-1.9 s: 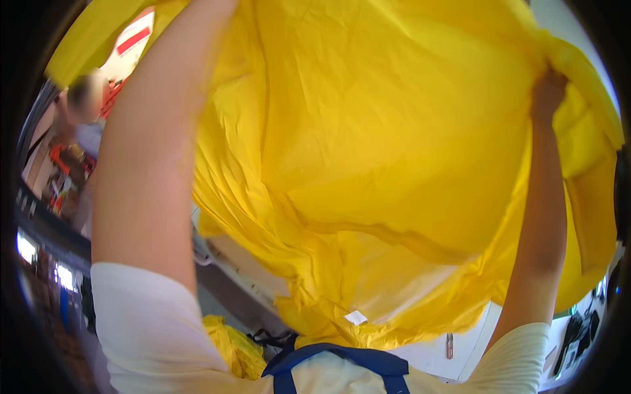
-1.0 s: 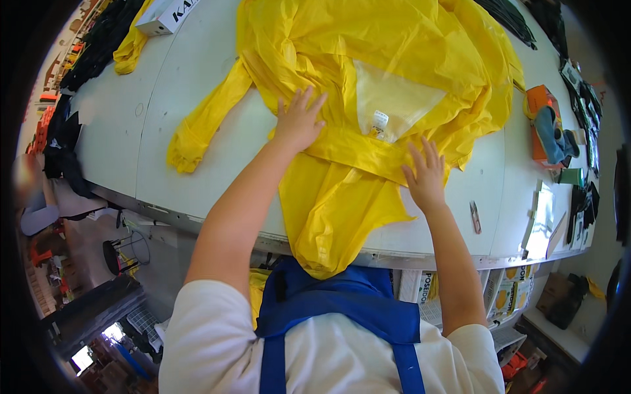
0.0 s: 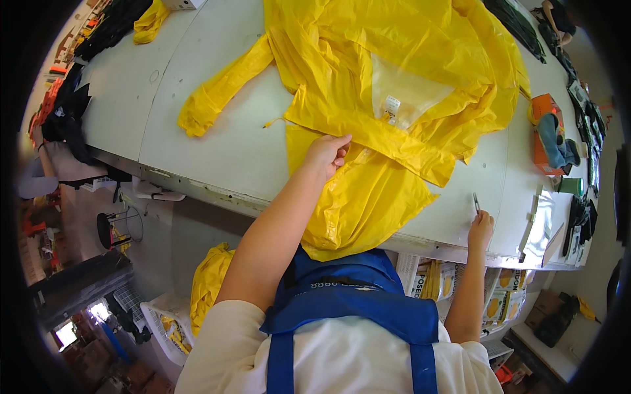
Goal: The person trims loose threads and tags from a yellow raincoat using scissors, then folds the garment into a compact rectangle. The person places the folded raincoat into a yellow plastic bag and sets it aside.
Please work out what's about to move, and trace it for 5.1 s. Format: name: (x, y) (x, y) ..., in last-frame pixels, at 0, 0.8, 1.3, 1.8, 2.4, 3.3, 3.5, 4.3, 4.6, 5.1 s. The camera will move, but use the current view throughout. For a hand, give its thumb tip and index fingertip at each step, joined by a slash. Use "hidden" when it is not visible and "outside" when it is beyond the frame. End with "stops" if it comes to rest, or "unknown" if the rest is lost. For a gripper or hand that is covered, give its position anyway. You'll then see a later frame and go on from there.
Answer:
yellow hooded raincoat: (380, 64) (373, 75) (370, 74) (369, 73) (373, 68) (378, 68) (384, 67) (403, 92) (403, 91) (399, 82)
small thread scissors: (477, 206) (358, 147) (347, 141) (374, 132) (479, 198) stops
left hand: (346, 136)/(345, 139) (340, 148)/(337, 154) (339, 151)/(336, 155) (318, 160)/(314, 166) (307, 239)/(309, 235) (321, 176)/(344, 163) (329, 186)/(341, 177) (296, 191)/(287, 190) (300, 172)/(288, 168) (305, 183)/(299, 169)
right hand: (477, 216)/(481, 211) (372, 156)/(367, 141) (360, 149)/(355, 134) (380, 142)/(378, 126) (441, 195)/(456, 176) (406, 231)/(433, 206) (422, 220)/(426, 209) (430, 223)/(441, 200) (366, 273)/(366, 260) (363, 225)/(373, 202)

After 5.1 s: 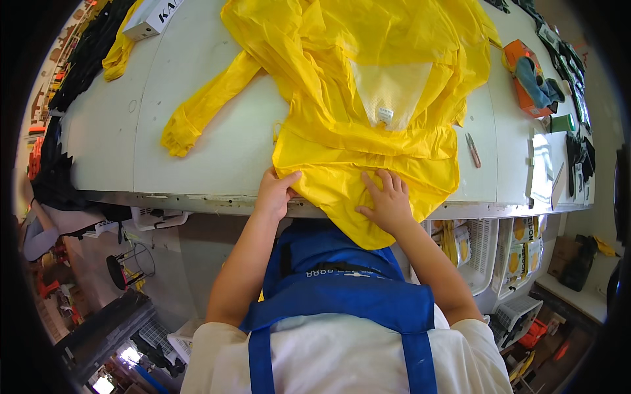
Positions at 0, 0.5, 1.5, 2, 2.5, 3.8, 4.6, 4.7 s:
yellow hooded raincoat: (365, 54) (362, 57) (375, 48) (378, 48) (375, 48) (375, 56) (381, 56) (381, 56)
small thread scissors: (473, 151) (473, 151) (473, 151) (473, 151) (473, 151) (407, 147) (419, 141) (418, 139)
left hand: (297, 173)/(289, 161) (300, 185)/(290, 155) (381, 178)/(395, 152) (379, 149)/(387, 126) (372, 144)/(378, 137) (398, 113)/(401, 106) (389, 166)/(396, 160) (390, 168)/(397, 162)
right hand: (364, 200)/(368, 175) (381, 111)/(384, 108) (425, 152)/(436, 130) (422, 197)/(416, 175) (406, 173)/(403, 168) (409, 161)/(413, 148) (418, 148)/(418, 144) (418, 148)/(418, 143)

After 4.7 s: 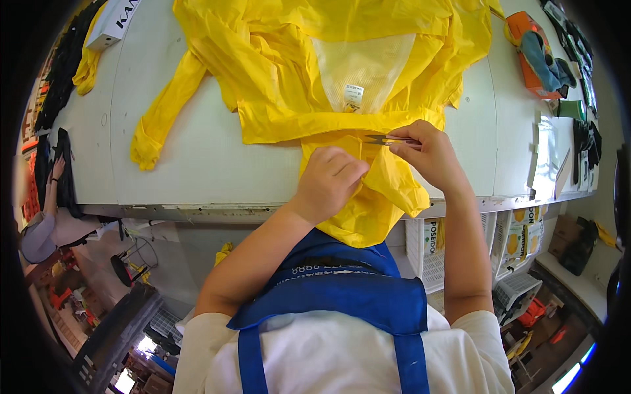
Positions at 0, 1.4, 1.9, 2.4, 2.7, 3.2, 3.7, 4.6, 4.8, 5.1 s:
yellow hooded raincoat: (340, 34) (340, 25) (339, 24) (333, 15) (333, 10) (335, 9) (333, 9) (327, 5) (306, 8) (284, 18)
small thread scissors: (390, 140) (454, 146) stops
left hand: (358, 173)/(364, 169) (321, 124)/(315, 121) (344, 184)/(354, 159) (341, 200)/(345, 186) (340, 166)/(336, 162) (344, 149)/(336, 142) (334, 131)/(328, 123) (310, 124)/(309, 109) (312, 122)/(311, 124) (322, 133)/(315, 132)
right hand: (393, 146)/(395, 138) (391, 220)/(387, 199) (374, 218)/(363, 202) (362, 176)/(377, 168) (359, 184)/(358, 170) (364, 159)/(366, 147) (369, 141)/(371, 127) (381, 129)/(381, 123) (382, 127)/(377, 123) (378, 131)/(376, 128)

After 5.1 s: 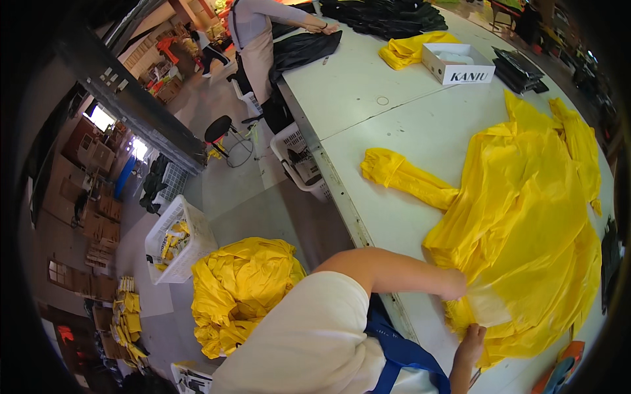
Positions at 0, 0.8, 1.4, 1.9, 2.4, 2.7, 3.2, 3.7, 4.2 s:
yellow hooded raincoat: (518, 231) (514, 263) (518, 270) (519, 271) (513, 266) (512, 262) (508, 253) (520, 248) (537, 265)
small thread scissors: (475, 377) (475, 377) (475, 377) (475, 377) (475, 377) (475, 377) (484, 383) (514, 369) (513, 311)
left hand: (458, 300)/(454, 295) (464, 336)/(467, 334) (463, 349)/(460, 344) (457, 294)/(459, 287) (430, 264)/(428, 257) (437, 271)/(437, 245) (371, 162)/(357, 154) (452, 174)/(457, 172) (484, 265)/(485, 261)
right hand: (474, 330)/(475, 328) (465, 350)/(470, 345) (463, 354)/(474, 351) (472, 366)/(477, 369) (464, 323)/(481, 312) (451, 341)/(458, 331) (483, 383)/(488, 385) (526, 366)/(529, 364) (506, 300)/(516, 292)

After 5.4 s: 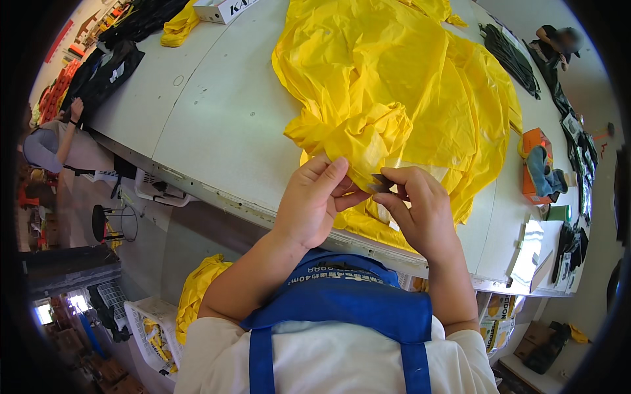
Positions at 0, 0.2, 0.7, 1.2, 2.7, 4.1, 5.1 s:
yellow hooded raincoat: (399, 103) (399, 105) (401, 107) (402, 108) (399, 110) (394, 124) (392, 126)
small thread scissors: (385, 183) (383, 186) (382, 188) (386, 186) (490, 232) (494, 223) (381, 240)
left hand: (339, 158)/(357, 154) (338, 161)/(356, 158) (342, 171)/(363, 176) (349, 176)/(370, 176) (314, 221)/(310, 163) (339, 234)/(329, 244) (342, 237)/(331, 240)
right hand: (378, 198)/(390, 176) (377, 196)/(388, 179) (383, 197)/(392, 181) (384, 195)/(393, 178) (350, 195)/(331, 173) (493, 225)/(491, 225) (390, 251)/(393, 226)

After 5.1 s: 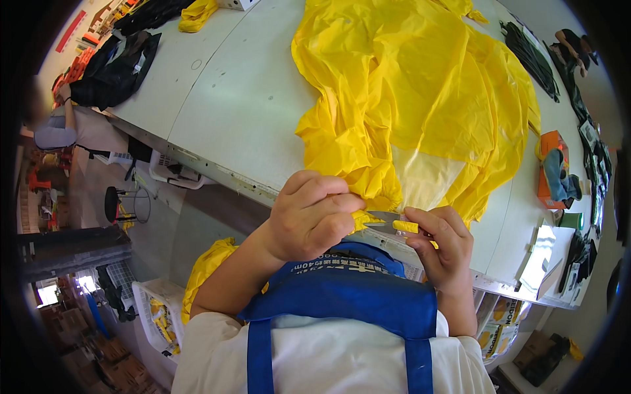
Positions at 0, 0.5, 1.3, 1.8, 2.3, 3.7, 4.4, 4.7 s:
yellow hooded raincoat: (412, 110) (421, 112) (456, 114) (444, 100) (406, 126) (430, 95) (431, 122) (424, 119)
small thread scissors: (396, 224) (500, 185) (506, 223) (506, 223) (506, 223) (495, 220) (478, 233) (474, 231)
left hand: (355, 220)/(345, 222) (211, 128)/(194, 127) (384, 207)/(396, 192) (415, 257)/(432, 246) (397, 262)/(412, 249) (449, 229)/(446, 227) (449, 212)/(453, 215) (452, 218)/(454, 220)
right hand: (404, 239)/(409, 212) (498, 196)/(496, 187) (504, 187)/(490, 183) (507, 47)/(506, 37) (468, 218)/(472, 212) (492, 226)/(500, 224) (479, 240)/(488, 226) (472, 242)/(483, 225)

